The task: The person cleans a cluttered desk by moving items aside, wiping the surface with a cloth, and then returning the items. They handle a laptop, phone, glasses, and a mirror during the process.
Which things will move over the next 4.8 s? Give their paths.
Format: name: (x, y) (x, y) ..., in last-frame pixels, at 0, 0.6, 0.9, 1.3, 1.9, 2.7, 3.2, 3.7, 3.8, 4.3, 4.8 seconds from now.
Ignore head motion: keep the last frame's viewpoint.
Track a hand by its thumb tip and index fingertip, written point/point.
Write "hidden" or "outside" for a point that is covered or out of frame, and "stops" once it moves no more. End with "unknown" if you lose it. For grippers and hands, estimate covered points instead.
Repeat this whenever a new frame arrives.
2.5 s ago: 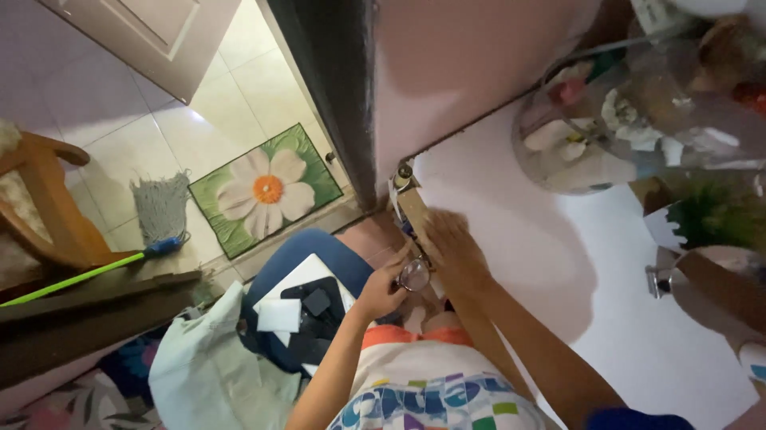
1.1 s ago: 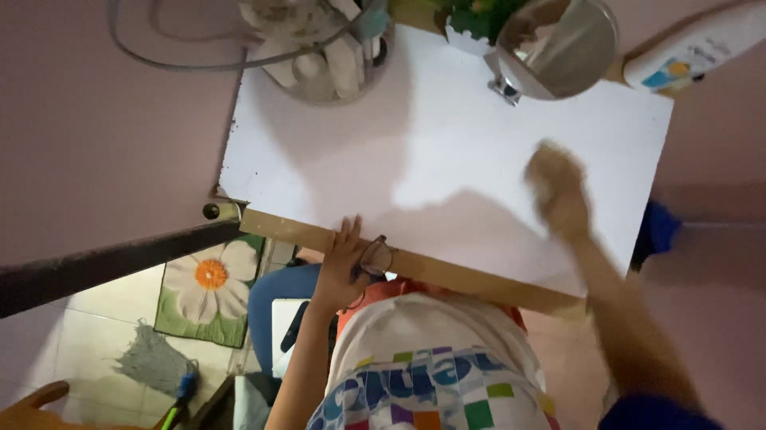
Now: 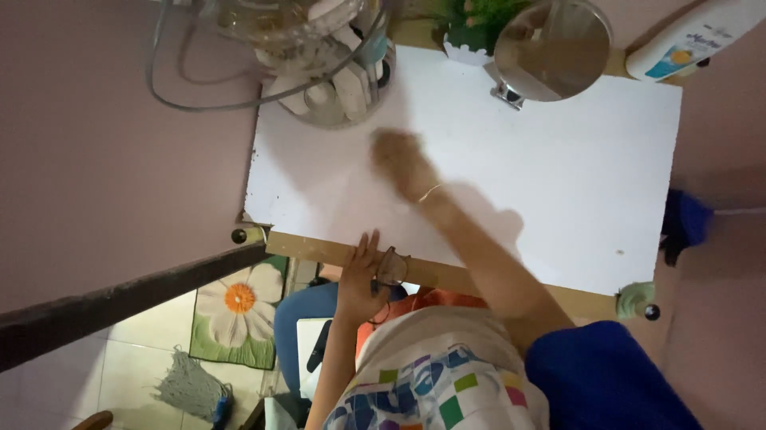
beige cloth: (395, 153) (477, 117) (454, 95) (448, 88) (500, 132) (623, 184) (615, 173) (641, 166) (625, 240) (606, 134) (660, 115)
eyeglasses: (387, 281) (388, 275) (386, 277) (388, 270) (393, 272) (409, 254) (442, 246) (547, 275) (552, 282) (563, 299) (555, 302)
left hand: (386, 286)/(394, 250) (388, 286)/(394, 246) (388, 283)/(393, 245) (387, 279)/(394, 241) (390, 277)/(395, 239) (412, 265)/(392, 221) (450, 260)/(435, 245) (551, 284)/(534, 263) (555, 290)/(539, 269) (567, 311)/(556, 301) (558, 316)/(546, 302)
right hand: (402, 171)/(381, 148) (457, 138)/(467, 102) (436, 109)/(450, 73) (436, 114)/(441, 77) (481, 149)/(492, 112) (616, 198)/(610, 162) (615, 187)/(608, 150) (628, 182)/(625, 146) (634, 244)/(604, 216) (597, 158)/(584, 139) (665, 137)/(637, 116)

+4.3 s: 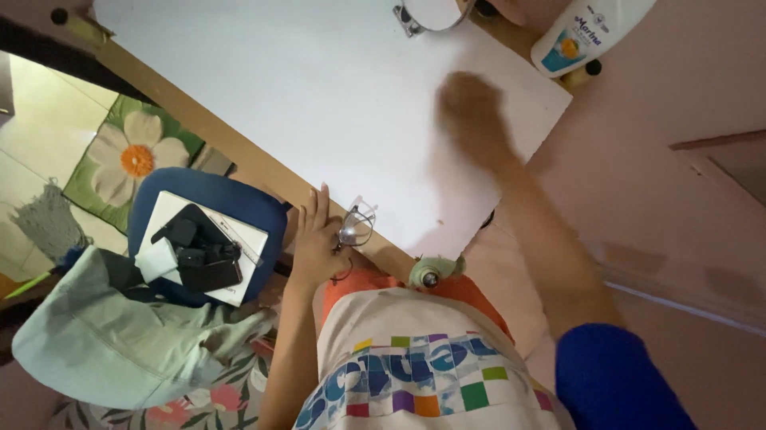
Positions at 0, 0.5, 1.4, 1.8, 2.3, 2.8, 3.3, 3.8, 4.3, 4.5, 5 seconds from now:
beige cloth: (467, 100) (521, 105) (364, 159) (333, 223) (147, 70) (311, 58) (295, 130) (406, 152) (395, 87) (519, 116) (439, 162)
eyeglasses: (349, 239) (349, 244) (288, 243) (251, 233) (116, 226) (96, 128) (203, 105) (269, 122) (225, 82) (313, 124) (461, 97)
left hand: (346, 251)/(342, 238) (344, 257)/(341, 240) (289, 251)/(281, 212) (254, 239)/(239, 204) (119, 234)/(119, 206) (90, 136)/(104, 117) (196, 109)/(205, 116) (264, 129)/(280, 104) (220, 100)/(223, 95) (307, 124)/(315, 118) (459, 92)/(465, 88)
right hand: (449, 122)/(447, 97) (518, 133)/(501, 97) (383, 181)/(362, 170) (343, 249)/(318, 246) (161, 102)/(112, 74) (300, 68)/(298, 42) (288, 145)/(302, 136) (379, 164)/(401, 137) (384, 97)/(387, 78) (491, 127)/(520, 95) (444, 193)/(451, 138)

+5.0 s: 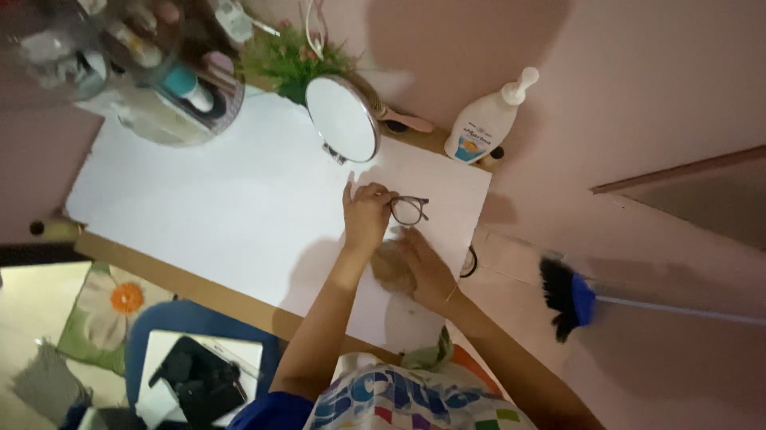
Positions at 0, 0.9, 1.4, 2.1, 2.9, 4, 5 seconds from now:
beige cloth: (393, 265) (377, 242) (377, 242) (375, 245) (373, 314) (189, 206) (84, 204)
eyeglasses: (396, 207) (420, 170) (401, 139) hidden hidden hidden hidden
left hand: (393, 203)/(397, 198) (351, 202)/(325, 171) (366, 189)/(336, 151) (347, 222)/(317, 185) (317, 309)/(305, 284) (174, 269)/(145, 250) (175, 293)/(107, 271)
right hand: (405, 289)/(396, 244) (454, 182)/(442, 182) (412, 136)/(411, 139) (375, 254)/(373, 226) (377, 338)/(357, 323) (176, 226)/(159, 208) (66, 228)/(31, 218)

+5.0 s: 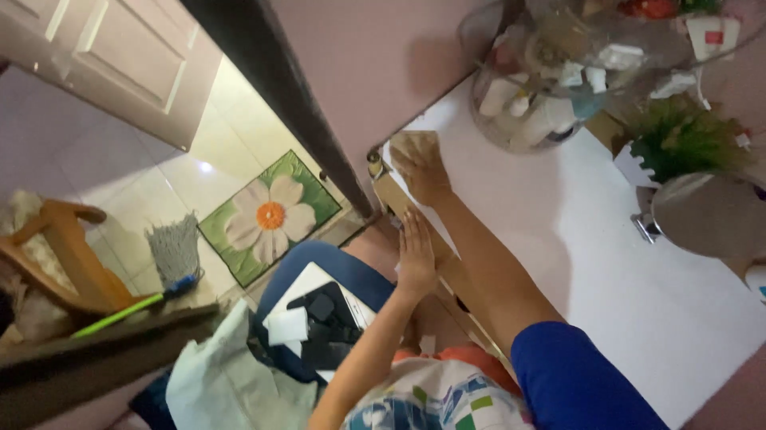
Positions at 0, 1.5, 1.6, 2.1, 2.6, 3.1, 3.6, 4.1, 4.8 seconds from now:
beige cloth: (415, 153) (644, 335) (639, 333) hidden hidden hidden hidden (640, 326) (640, 326)
white Lenovo laptop: (318, 320) (318, 320) (318, 320) (318, 320) (330, 326) (334, 338) (342, 374) (433, 354) (541, 272)
black smartphone: (328, 355) (328, 355) (328, 355) (328, 355) (329, 359) (336, 370) (348, 419) (440, 397) (542, 314)
black mouse pad: (323, 320) (323, 320) (323, 320) (323, 320) (327, 321) (334, 330) (343, 362) (445, 334) (544, 257)
black computer mouse: (320, 333) (320, 333) (320, 333) (320, 333) (317, 332) (324, 342) (332, 380) (432, 347) (540, 261)
black charger with bundled cable: (330, 314) (330, 314) (330, 314) (330, 314) (332, 315) (339, 325) (352, 358) (467, 328) (572, 254)
folded white paper: (287, 326) (287, 326) (287, 326) (287, 326) (290, 327) (290, 332) (285, 364) (368, 310) (472, 229)
clear plastic ruler: (356, 311) hidden hidden hidden (365, 320) (374, 331) (396, 363) (522, 365) (608, 283)
left hand: (446, 263)/(419, 218) outside outside (351, 424)/(342, 415) (306, 355)/(304, 369) (313, 361)/(304, 375) (322, 418)/(308, 417) (414, 405)/(386, 384) (519, 316)/(495, 308)
right hand: (399, 166)/(389, 147) (635, 380)/(634, 369) (589, 372)/(592, 361) (394, 362)/(389, 356) (349, 306)/(359, 308) (356, 311)/(365, 321) (374, 341)/(383, 359) (500, 320)/(508, 349) (606, 237)/(609, 261)

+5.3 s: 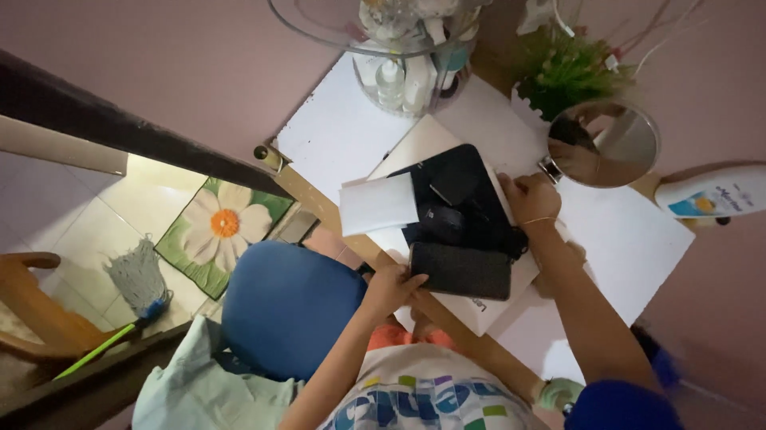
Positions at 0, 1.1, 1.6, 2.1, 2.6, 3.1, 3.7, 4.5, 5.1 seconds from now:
black smartphone: (461, 271) (332, 129) stops
black charger with bundled cable: (474, 203) (468, 197) (494, 208) stops
folded white paper: (378, 204) (383, 206) (376, 197) (431, 226) (714, 217) (631, 134) hidden hidden hidden
clear plastic ruler: (505, 209) (522, 217) (522, 217) (522, 217) (522, 217) (522, 217) (522, 217) (503, 227) (307, 340)
left hand: (425, 279)/(407, 290) (309, 166)/(314, 178) (359, 205)/(350, 197) (434, 218)/(431, 205) (560, 179)/(544, 173) (589, 153)/(547, 151) (514, 224)/(522, 191) (476, 254)/(475, 225) (298, 346)/(294, 345)
right hand: (503, 177)/(516, 188) (487, 228)/(491, 212) (361, 225)/(365, 187) (455, 235)/(453, 218) (728, 235)/outside (644, 140)/(656, 122) (589, 259)/(595, 241) (569, 290)/(564, 285) (445, 378)/(436, 352)

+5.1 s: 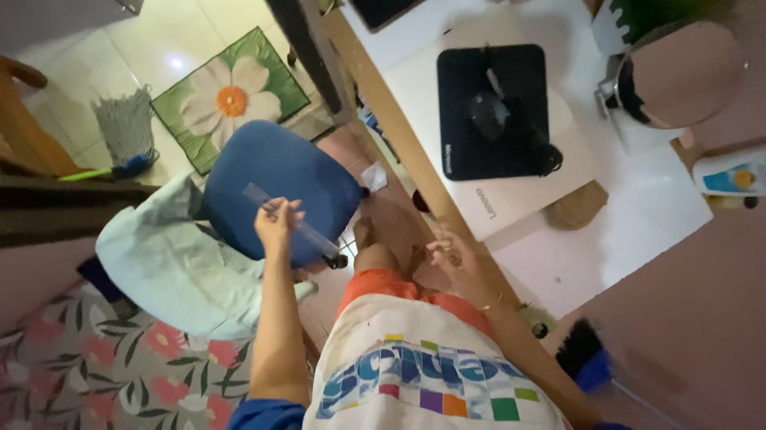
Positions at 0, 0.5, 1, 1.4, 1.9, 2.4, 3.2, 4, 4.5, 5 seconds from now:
beige cloth: (577, 205) (577, 205) (577, 205) (577, 205) (577, 205) (577, 205) (577, 205) (577, 205) (579, 199) (523, 196)
black mouse pad: (493, 112) (493, 112) (493, 112) (493, 112) (493, 112) (493, 112) (493, 112) (487, 111) (532, 144) (532, 144)
black computer mouse: (488, 116) (488, 116) (488, 116) (488, 116) (488, 116) (488, 116) (488, 116) (475, 68) (502, 64) (500, 54)
black charger with bundled cable: (524, 107) (524, 107) (524, 107) (523, 95) (724, 201) (757, 130) (744, 115) (725, 132) stops
clear plastic ruler: (291, 221) (288, 205) (288, 205) (288, 205) hidden hidden hidden hidden hidden hidden
left hand: (289, 203)/(284, 202) (342, 213)/(346, 197) (444, 145)/(461, 125) (487, 132)/(515, 96) (592, 131)/(582, 111) (601, 142)/(589, 141) (622, 129)/(626, 96) (501, 73)/(476, 57) (511, 79)/(513, 33) (450, 194)/(485, 181)
right hand: (436, 257)/(434, 233) (371, 239)/(364, 226) (529, 192)/(531, 177) (529, 135)/(543, 120) (730, 232)/(739, 213) outside (714, 135)/(765, 115) (516, 133)/(543, 134) (564, 194)/(614, 169) (530, 186)/(539, 179)

